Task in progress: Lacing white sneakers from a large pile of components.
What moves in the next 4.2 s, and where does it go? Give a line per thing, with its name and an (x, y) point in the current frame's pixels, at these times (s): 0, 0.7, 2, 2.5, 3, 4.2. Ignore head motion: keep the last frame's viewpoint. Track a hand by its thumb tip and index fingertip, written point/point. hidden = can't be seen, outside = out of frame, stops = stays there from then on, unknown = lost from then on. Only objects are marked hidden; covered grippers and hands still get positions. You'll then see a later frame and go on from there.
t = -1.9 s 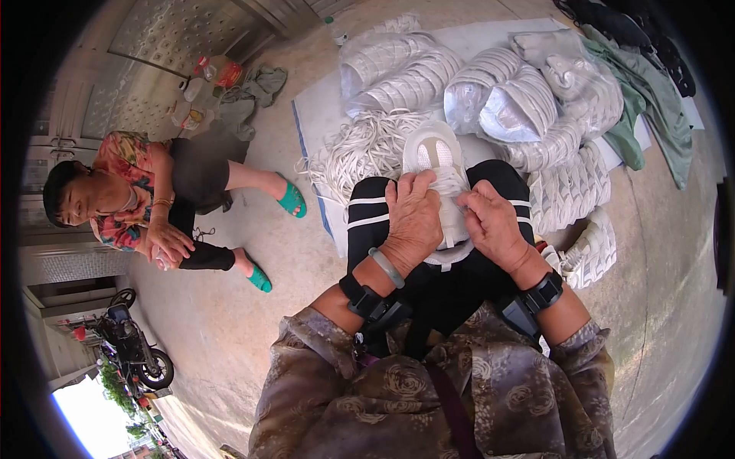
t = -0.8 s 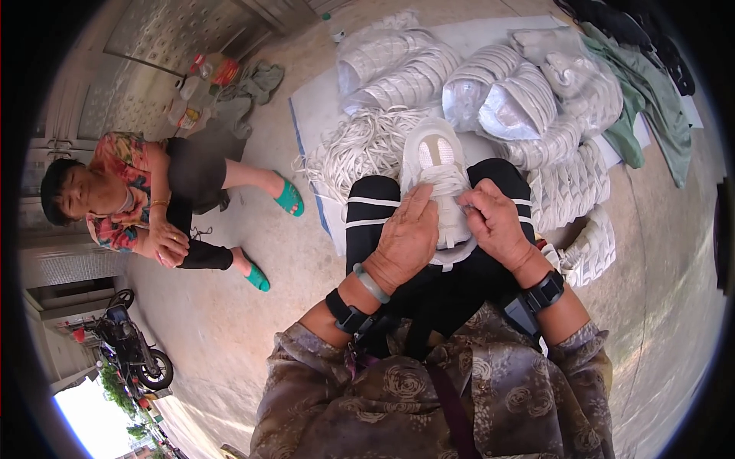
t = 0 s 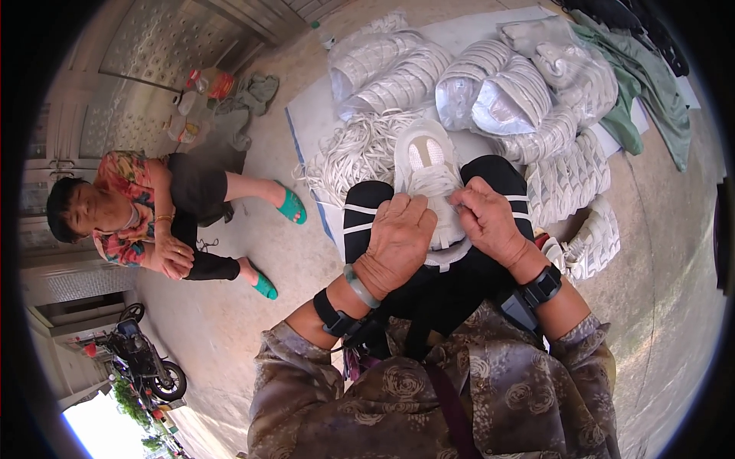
left hand: (423, 228)/(429, 218) (417, 214)/(418, 213) (427, 220)/(424, 221) (414, 215)/(411, 218) (413, 217)/(411, 216) (427, 217)/(422, 212)
right hand: (467, 212)/(459, 204) (461, 216)/(451, 203) (447, 218)/(448, 216) (448, 219)/(449, 196) (451, 218)/(451, 196) (458, 213)/(457, 200)

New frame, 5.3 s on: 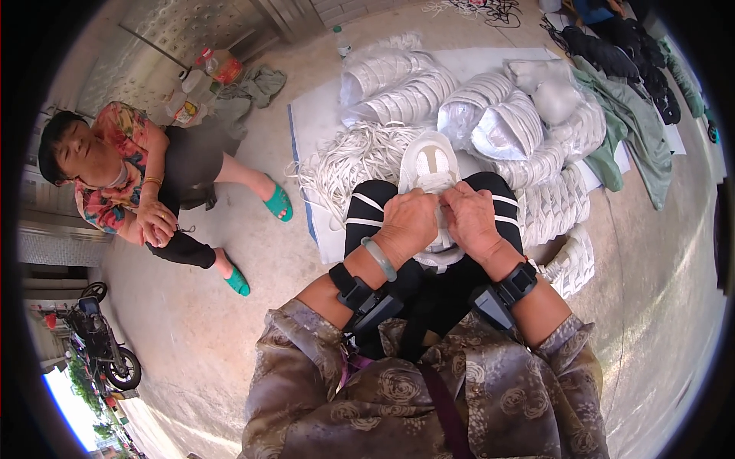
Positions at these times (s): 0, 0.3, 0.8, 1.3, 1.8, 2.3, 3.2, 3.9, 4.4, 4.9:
white shoelace: (440, 197) (441, 196) (441, 196) (440, 192) (442, 196) (442, 189) (456, 203) (448, 199) (438, 197) (435, 198)
left hand: (429, 210)/(428, 210) (430, 204)/(431, 203) (431, 207)/(430, 206) (434, 203)/(432, 203) (431, 203)/(431, 204) (436, 199)/(433, 200) (459, 187)/(450, 190) (442, 141)/(437, 137) (418, 132)/(413, 130) (387, 142)/(387, 142)
right hand: (449, 211)/(444, 207) (458, 211)/(453, 203) (454, 214)/(449, 211) (448, 212)/(445, 204) (454, 215)/(449, 210) (450, 209)/(447, 202) (488, 205)/(480, 198) (477, 205)/(476, 201) (455, 208)/(455, 207) (459, 209)/(459, 205)

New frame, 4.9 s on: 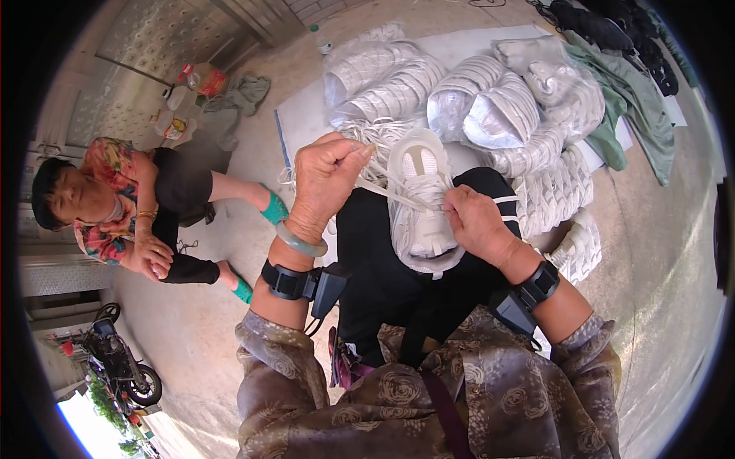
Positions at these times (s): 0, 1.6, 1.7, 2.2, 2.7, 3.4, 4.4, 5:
white shoelace: (425, 207) (453, 190) (437, 198) (439, 201) (440, 193) (434, 191) (428, 192) (434, 192)
left hand: (366, 154)/(367, 153) (453, 198)/(452, 178) (420, 235)/(417, 220) (429, 225)/(427, 214) (424, 218)/(426, 208) (415, 224)/(419, 211) (414, 221)/(415, 211) (417, 214)/(413, 205)
right hand: (452, 213)/(452, 209) (448, 215)/(448, 206) (449, 217)/(448, 207) (454, 209)/(452, 205) (463, 206)/(462, 203) (451, 210)/(448, 202) (433, 208)/(436, 201) (461, 189)/(464, 187)

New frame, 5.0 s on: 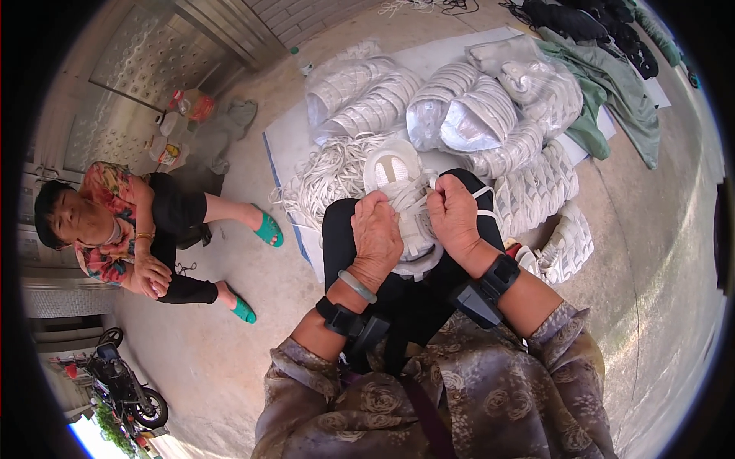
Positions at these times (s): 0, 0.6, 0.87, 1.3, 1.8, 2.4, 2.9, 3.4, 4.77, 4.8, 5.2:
white shoelace: (410, 196) (410, 216) (409, 214) (408, 215) (406, 215) (405, 214) (411, 222) (407, 212) (409, 215) (409, 213) (411, 209)
left hand: (395, 219)/(391, 210) (284, 273)/(281, 273) (362, 240)/(366, 219) (293, 247)/(294, 241) (261, 303)/(258, 298) (226, 298)/(223, 294) (242, 331)/(246, 338) (382, 268)/(376, 276) (390, 235)/(389, 226) (395, 232)/(394, 222) (392, 213)/(392, 214)
right hand: (435, 191)/(438, 189) (537, 209)/(544, 205) (485, 208)/(477, 189) (501, 203)/(497, 193) (523, 225)/(526, 211) (570, 238)/(567, 227) (610, 264)/(608, 270) (445, 252)/(449, 245) (433, 235)/(437, 205) (427, 235)/(432, 203) (430, 221)/(433, 196)

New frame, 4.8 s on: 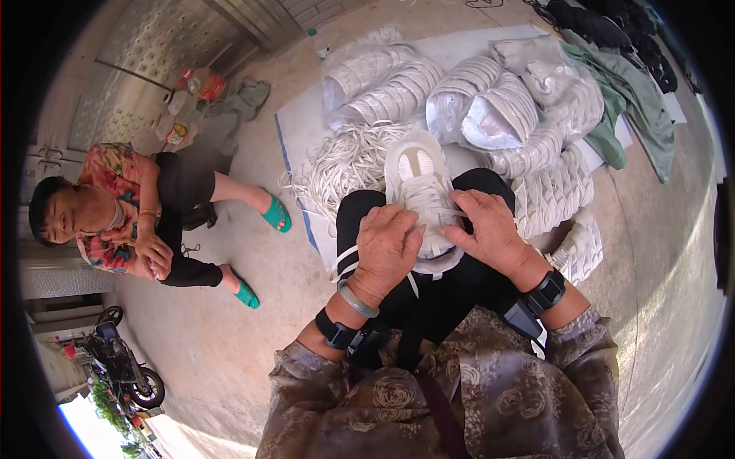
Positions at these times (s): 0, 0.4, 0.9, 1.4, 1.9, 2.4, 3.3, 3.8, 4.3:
left hand: (415, 228)/(414, 218) (412, 208)/(411, 208) (422, 225)/(421, 224) (417, 217)/(415, 215) (415, 214)/(415, 207) (408, 210)/(410, 202) (410, 203)/(417, 197) (391, 218)/(394, 224) (416, 274)/(413, 247)
right hand: (448, 233)/(454, 200) (451, 219)/(455, 193) (454, 217)/(459, 197) (454, 213)/(459, 197) (454, 210)/(459, 195) (456, 213)/(460, 196) (452, 213)/(457, 198) (445, 220)/(449, 206) (443, 223)/(448, 209)

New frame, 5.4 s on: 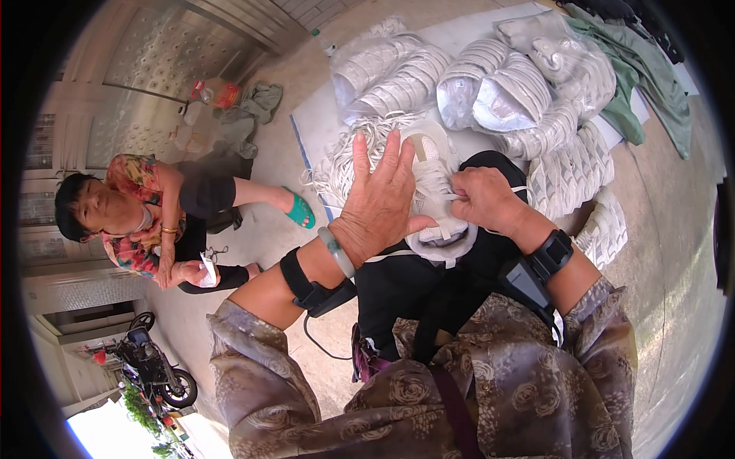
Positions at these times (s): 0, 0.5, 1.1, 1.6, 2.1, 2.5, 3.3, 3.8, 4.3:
left hand: (428, 229)/(405, 174) (425, 227)/(424, 211) (454, 203)/(417, 138) (236, 186)/(236, 187) (396, 212)/(393, 188) (404, 189)/(405, 189) (409, 210)/(419, 197) (422, 209)/(428, 200) (420, 215)/(416, 210)
right hand: (457, 204)/(467, 196) (458, 208)/(462, 199) (457, 206)/(465, 198) (459, 207)/(463, 197) (465, 207)/(476, 200) (474, 205)/(481, 204) (494, 199)/(498, 196) (492, 200)/(497, 196) (505, 202)/(512, 204)

